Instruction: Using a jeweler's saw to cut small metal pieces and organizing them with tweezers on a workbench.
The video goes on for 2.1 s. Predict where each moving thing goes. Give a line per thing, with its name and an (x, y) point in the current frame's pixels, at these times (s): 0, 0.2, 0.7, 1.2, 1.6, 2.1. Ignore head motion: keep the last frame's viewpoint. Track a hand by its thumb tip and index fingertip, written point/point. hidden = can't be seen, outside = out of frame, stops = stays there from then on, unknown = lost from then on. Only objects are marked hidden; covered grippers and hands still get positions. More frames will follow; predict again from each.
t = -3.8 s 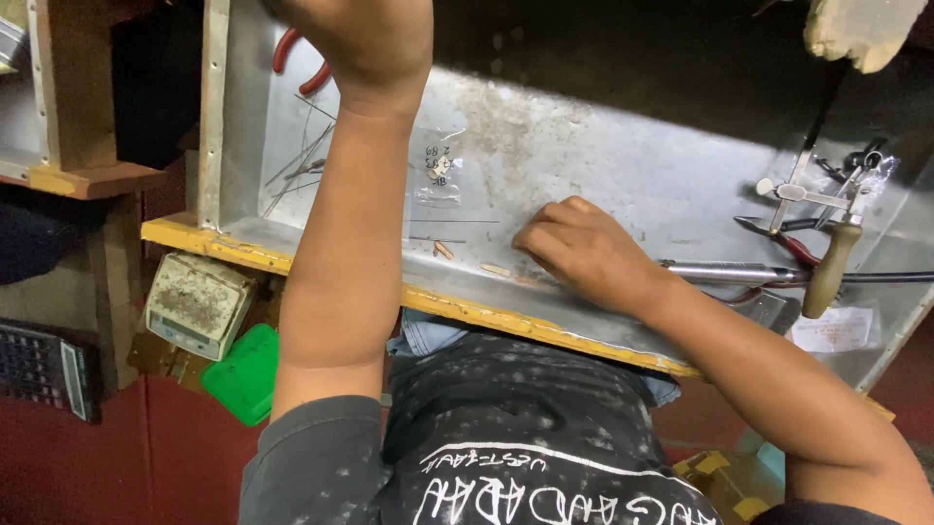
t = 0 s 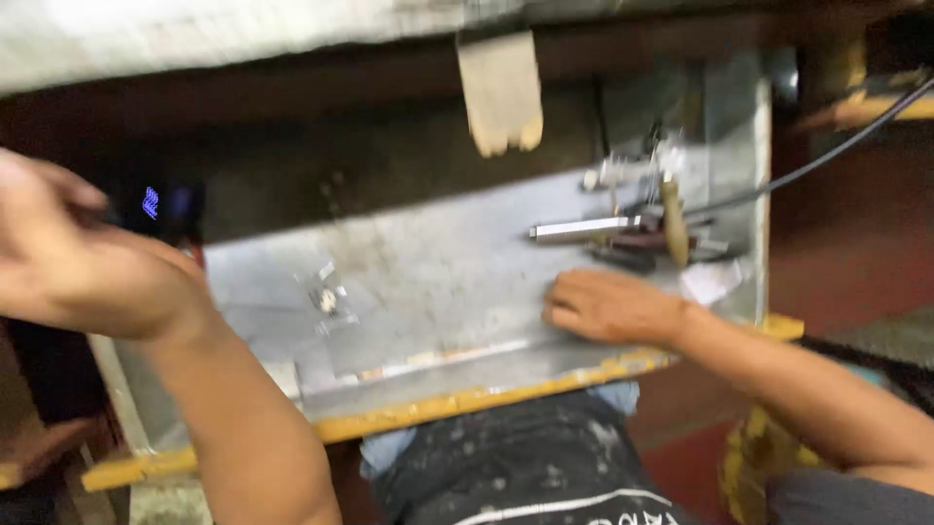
left hand: (4, 165)/(70, 221) (63, 132)/(61, 95) (289, 111)/(341, 107) (285, 122)/(337, 115) (302, 160)/(342, 137) (308, 145)/(338, 132)
right hand: (546, 316)/(556, 310) (580, 246)/(560, 269) outside outside outside outside

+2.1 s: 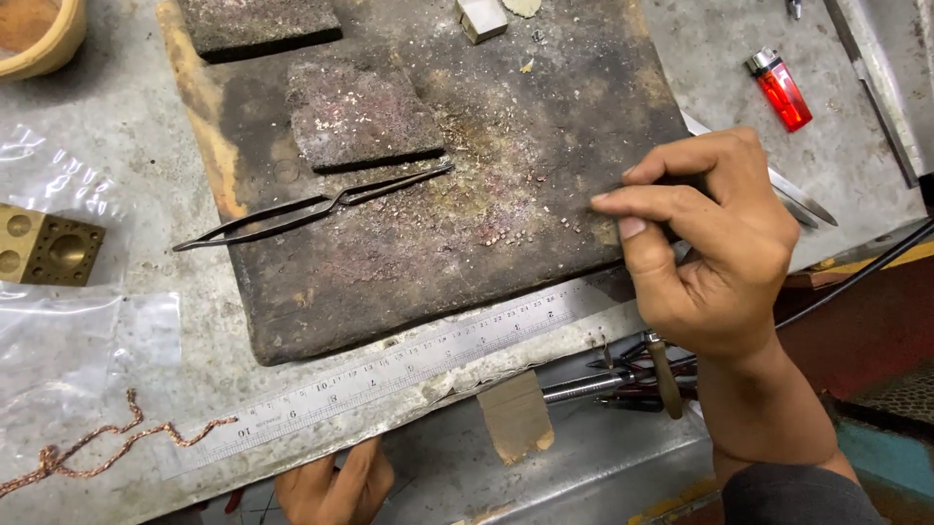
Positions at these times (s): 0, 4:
right hand: (632, 200)/(602, 199) (521, 174)/(499, 222)

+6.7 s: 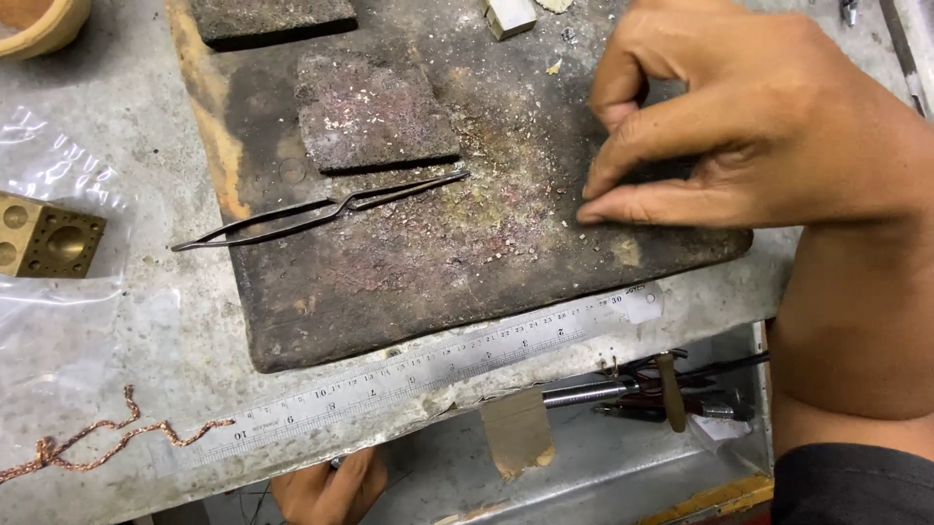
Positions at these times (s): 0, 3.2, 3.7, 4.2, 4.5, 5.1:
right hand: (579, 210)/(588, 195) (600, 248)/(612, 223) (612, 240)/(617, 205) unknown

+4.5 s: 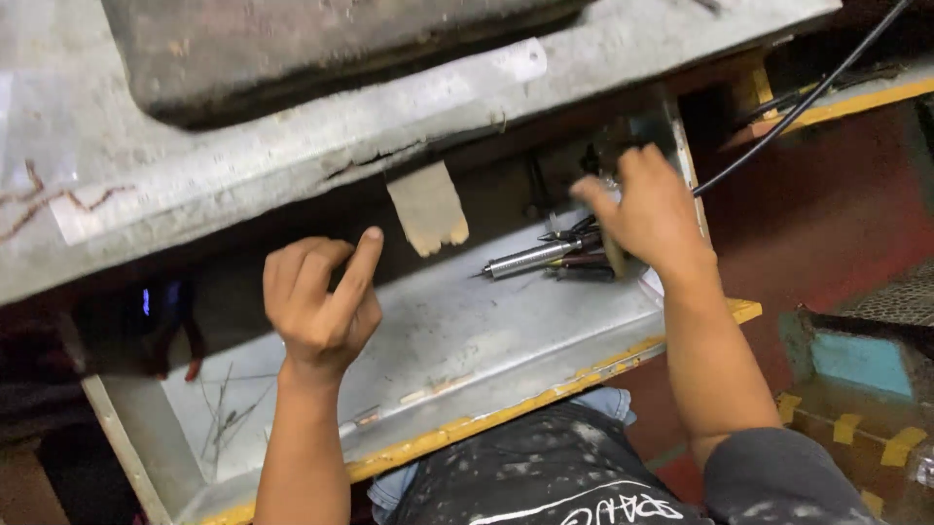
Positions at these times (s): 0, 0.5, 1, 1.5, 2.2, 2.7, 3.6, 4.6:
jeweler's saw with wooden handle: (572, 209) (572, 209) (572, 209) hidden hidden hidden (554, 228) (421, 253)
steel spring dividers: hidden hidden (576, 220) (493, 241) (493, 254) (485, 264) (620, 188) (620, 188)
tiny metal workpiece: hidden (405, 304) (402, 285) (380, 259) (380, 253) (382, 255) (400, 270) hidden
left hand: (350, 242)/(385, 234) (379, 305)/(403, 305) (380, 292)/(389, 293) (360, 267)/(374, 270) (358, 255)/(375, 260) (357, 255)/(375, 260) (372, 281)/(393, 283) (385, 271)/(401, 277)
right hand: (583, 189)/(624, 183) (594, 208)/(621, 175) (529, 242)/(544, 225) (444, 243)/(452, 239) (435, 236)/(442, 248) (428, 246)/(432, 249) (562, 250)/(581, 213) (464, 305)/(454, 273)

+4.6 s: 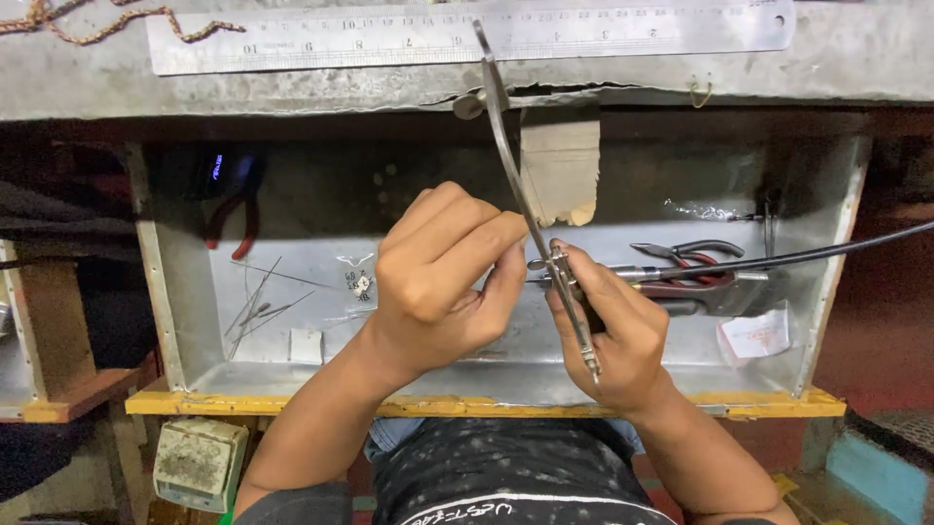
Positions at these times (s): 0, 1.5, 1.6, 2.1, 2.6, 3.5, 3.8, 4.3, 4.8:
jeweler's saw with wooden handle: (528, 211) (518, 219) (521, 214) (551, 259) (519, 254) (522, 204) (555, 267) (557, 255) (553, 259)
tiny metal workpiece: hidden (533, 211) (536, 210) (545, 210) (553, 210) hidden hidden hidden hidden
left hand: (509, 223)/(524, 236) (516, 219)/(520, 226) (516, 218)/(522, 227) (524, 219)/(524, 222) (544, 217)/(539, 234) (522, 212)/(512, 234) (519, 210)/(511, 230) (513, 228)/(512, 224) (515, 226)/(514, 226)
right hand: (559, 289)/(564, 248) (553, 284)/(553, 249) (555, 287)/(557, 251) (568, 320)/(570, 286) (567, 310)/(562, 277) (556, 293)/(561, 252) (567, 324)/(568, 291) (561, 314)/(561, 279) (560, 316)/(560, 281)

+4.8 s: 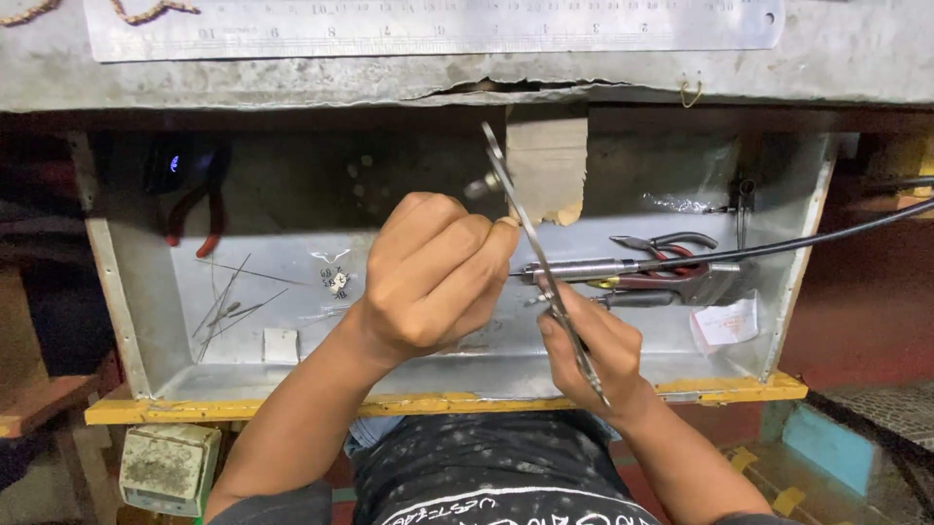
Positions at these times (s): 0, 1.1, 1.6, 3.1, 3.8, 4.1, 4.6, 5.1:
jeweler's saw with wooden handle: (540, 260) (547, 271) (534, 251) (499, 205) (535, 262) (498, 199) (505, 195) (523, 211)
left hand: (508, 236)/(506, 234) (505, 228)/(504, 238) (493, 237)/(499, 239) (513, 244)/(520, 241) stops
right hand: (548, 318)/(548, 282) (556, 328)/(555, 293) (545, 311)/(545, 275) (540, 284)/(537, 249) (552, 308)/(549, 275) (539, 276)/(536, 245) (544, 290)/(542, 256) (545, 298)/(546, 262)

